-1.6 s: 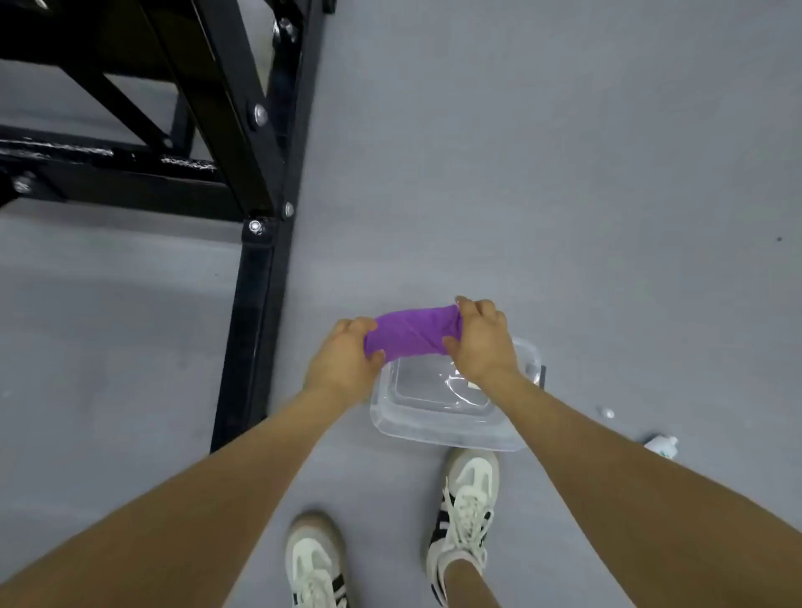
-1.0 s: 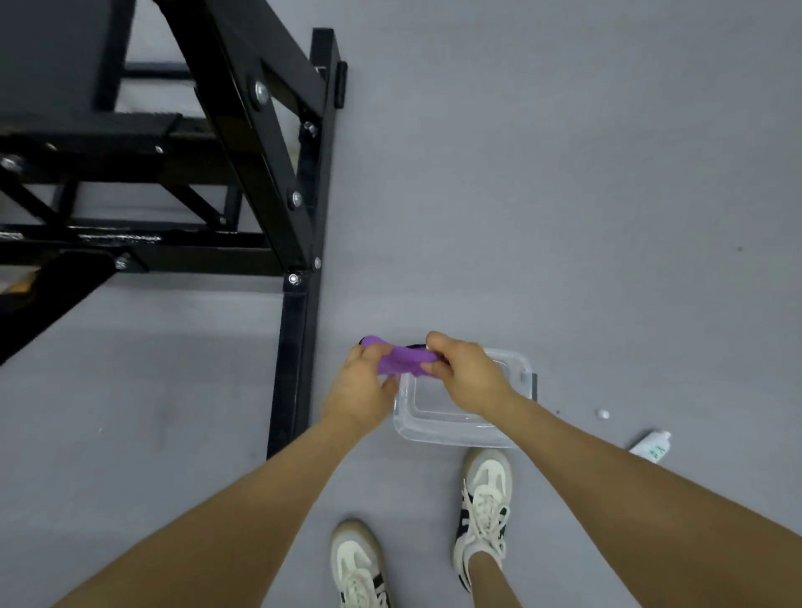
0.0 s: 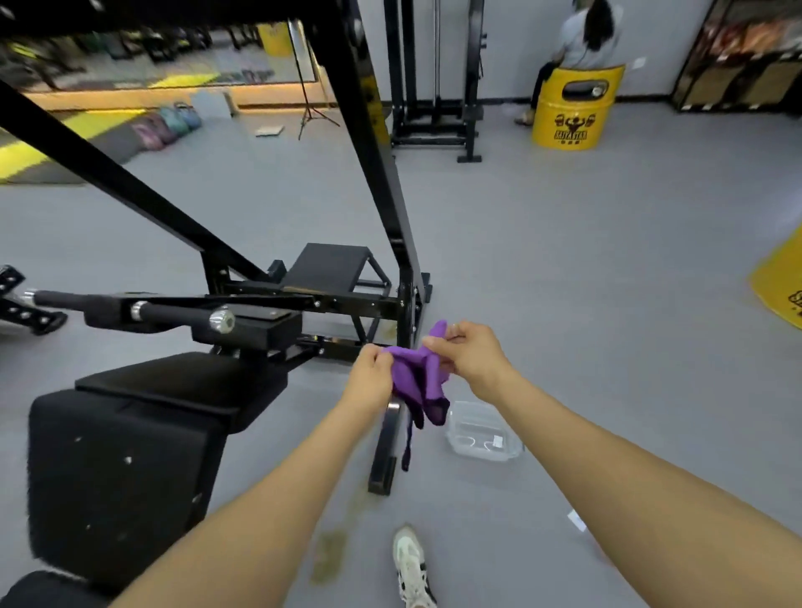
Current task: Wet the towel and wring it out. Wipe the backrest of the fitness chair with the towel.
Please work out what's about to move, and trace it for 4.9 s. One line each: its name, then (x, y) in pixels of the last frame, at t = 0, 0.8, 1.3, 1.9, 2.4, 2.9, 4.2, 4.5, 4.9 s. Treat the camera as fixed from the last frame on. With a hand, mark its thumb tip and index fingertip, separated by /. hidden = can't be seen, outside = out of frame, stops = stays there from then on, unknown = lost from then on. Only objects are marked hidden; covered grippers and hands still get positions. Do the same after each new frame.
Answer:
purple towel: (420, 376) outside outside outside outside outside (62, 408) (78, 404) (51, 411)
left hand: (384, 354)/(395, 361) outside outside outside outside outside (8, 457)/(13, 446) (38, 441)/(34, 424) (46, 452)/(35, 426)
right hand: (423, 343)/(438, 343) outside outside outside outside outside (67, 411)/(71, 388) (95, 412)/(79, 394) (85, 436)/(63, 422)

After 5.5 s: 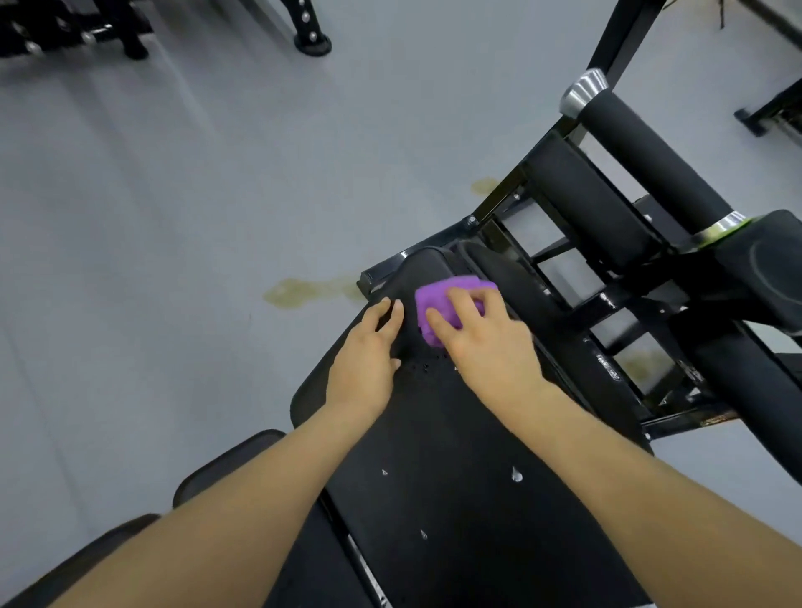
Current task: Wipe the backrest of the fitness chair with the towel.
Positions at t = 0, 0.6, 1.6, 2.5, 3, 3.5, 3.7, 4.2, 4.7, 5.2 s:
purple towel: (452, 305) (461, 317) (451, 306) (450, 334) (472, 373) (459, 362) (445, 323) (450, 364) (438, 376) (389, 365)
left hand: (391, 355)/(395, 292) (384, 355)/(393, 294) (389, 355)/(394, 295) (370, 393)/(365, 332) (367, 392)/(365, 331) (367, 393)/(365, 332) (368, 391)/(366, 333) (367, 393)/(365, 333) (368, 393)/(366, 333) (371, 400)/(364, 342)
right hand: (480, 375)/(454, 325) (482, 378)/(460, 337) (465, 354)/(454, 336) (497, 387)/(466, 370) (527, 451)/(476, 401) (503, 420)/(461, 385) (482, 379)/(450, 346) (491, 405)/(456, 370) (476, 401)/(443, 380) (420, 402)/(396, 365)

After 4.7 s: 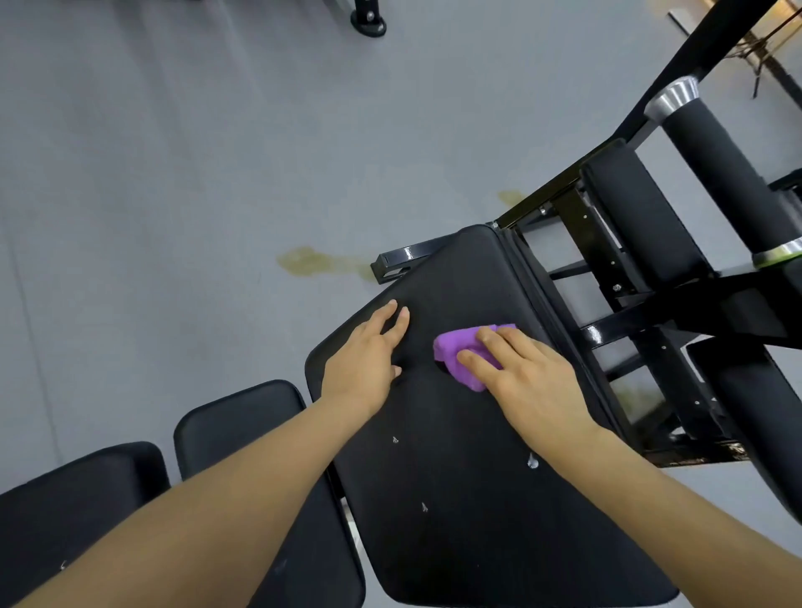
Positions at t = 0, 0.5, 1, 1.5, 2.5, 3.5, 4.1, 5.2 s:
purple towel: (471, 352) (422, 334) (397, 336) (385, 343) (532, 321) (524, 293) (551, 346) (588, 446)
left hand: (394, 358)/(404, 299) (396, 366)/(400, 307) (357, 374)/(369, 314) (351, 382)/(370, 323) (439, 377)/(460, 323) (435, 374)/(461, 323) (431, 373)/(458, 324) (490, 463)/(510, 398)
right hand: (503, 384)/(477, 356) (445, 376)/(429, 335) (408, 383)/(407, 329) (406, 374)/(399, 336) (534, 356)/(549, 307) (524, 311)/(546, 266) (546, 365)/(577, 317) (570, 486)/(613, 437)

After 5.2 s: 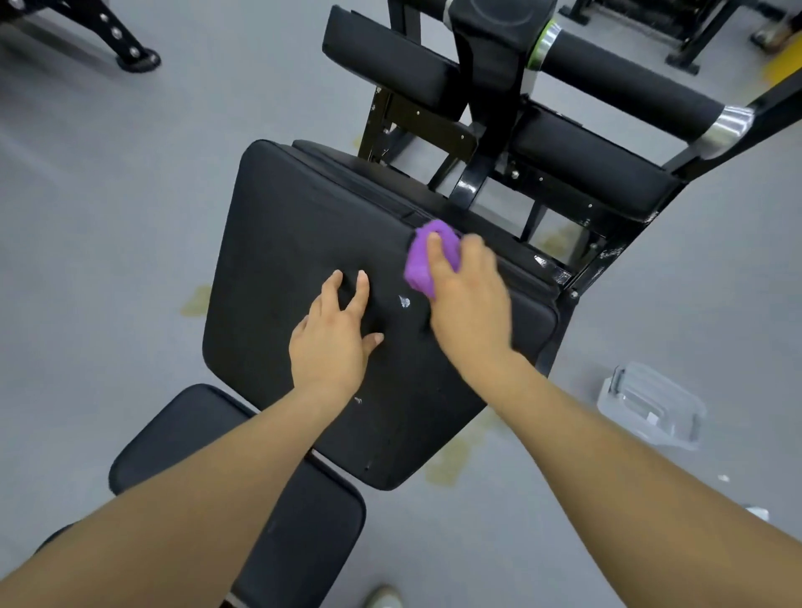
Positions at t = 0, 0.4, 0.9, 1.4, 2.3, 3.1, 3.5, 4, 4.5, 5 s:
purple towel: (432, 258) (526, 313) (530, 317) (430, 306) (424, 270) (414, 291) (410, 272) (385, 245) (372, 264) (423, 288)
left hand: (379, 327)/(358, 265) (379, 326)/(358, 265) (378, 328)/(358, 268) (401, 297)/(388, 275) (427, 280)/(417, 249) (396, 307)/(411, 272) (396, 289)/(407, 250) (383, 249)/(376, 215) (364, 267)/(366, 236) (413, 290)/(421, 255)
right hand: (441, 299)/(444, 238) (523, 356)/(538, 287) (523, 356)/(542, 291) (417, 357)/(433, 276) (503, 338)/(519, 297) (496, 336)/(519, 295) (495, 336)/(518, 296) (502, 336)/(524, 290) (521, 355)/(552, 309) (518, 355)/(554, 309)

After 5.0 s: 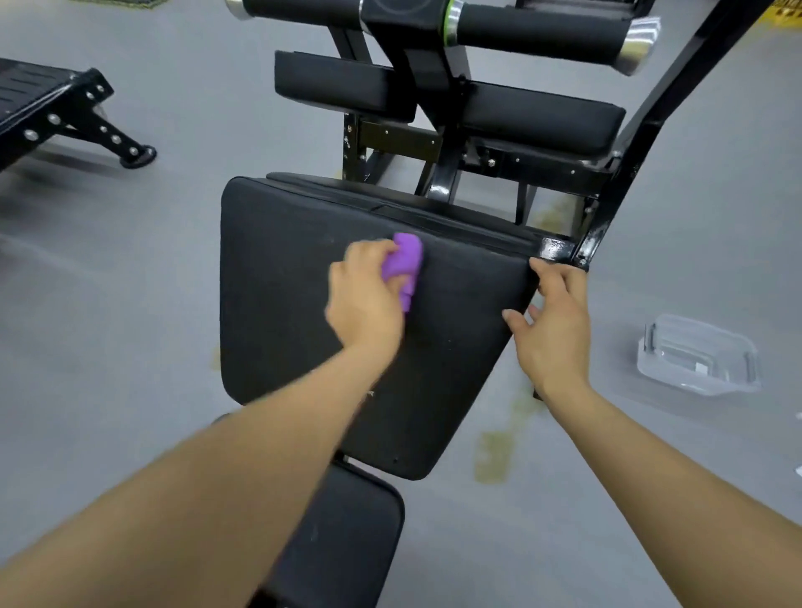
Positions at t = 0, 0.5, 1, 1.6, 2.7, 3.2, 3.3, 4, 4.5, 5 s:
purple towel: (401, 267) (456, 266) (427, 269) (423, 258) (494, 307) (471, 325) (434, 308) (289, 274) (276, 288) (286, 313)
left hand: (391, 271)/(391, 237) (441, 275)/(450, 238) (411, 280)/(419, 245) (409, 262)/(417, 226) (471, 310)/(489, 280) (456, 331)/(465, 309) (418, 317)/(430, 291) (277, 287)/(271, 261) (261, 307)/(263, 275) (271, 332)/(280, 300)
right hand: (508, 310)/(531, 257) (521, 314)/(536, 259) (495, 292)/(504, 244) (492, 300)/(505, 245) (521, 325)/(534, 270) (498, 331)/(499, 276) (487, 335)/(482, 280) (411, 319)/(400, 271) (355, 316)/(343, 272) (339, 332)/(321, 297)

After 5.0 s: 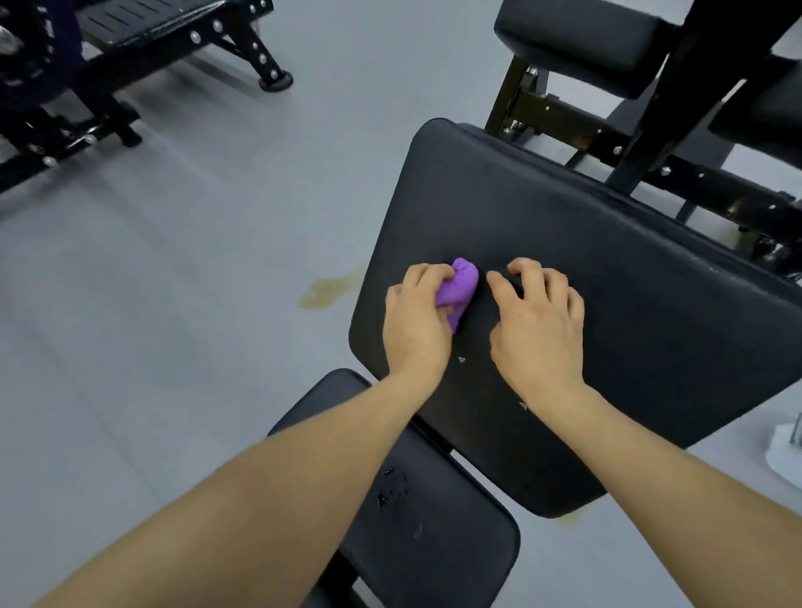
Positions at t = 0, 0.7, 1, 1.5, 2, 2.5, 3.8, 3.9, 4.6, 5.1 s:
purple towel: (456, 288) (412, 297) (408, 297) (439, 326) (460, 320) (496, 312) (660, 425) (628, 353) (727, 387) (725, 386)
left hand: (434, 305)/(452, 272) (396, 309)/(390, 280) (412, 306)/(385, 275) (425, 337)/(429, 304) (439, 326)/(443, 293) (478, 320)/(478, 292) (635, 413)/(646, 387) (603, 347)/(607, 318) (705, 375)/(712, 346) (699, 376)/(711, 352)
right hand: (510, 328)/(499, 282) (513, 329)/(497, 281) (510, 332)/(497, 282) (532, 358)/(513, 306) (545, 368)/(525, 312) (595, 390)/(591, 330) (693, 446)/(736, 369) (697, 440)/(769, 355) (735, 443)/(787, 366) (734, 444)/(787, 369)

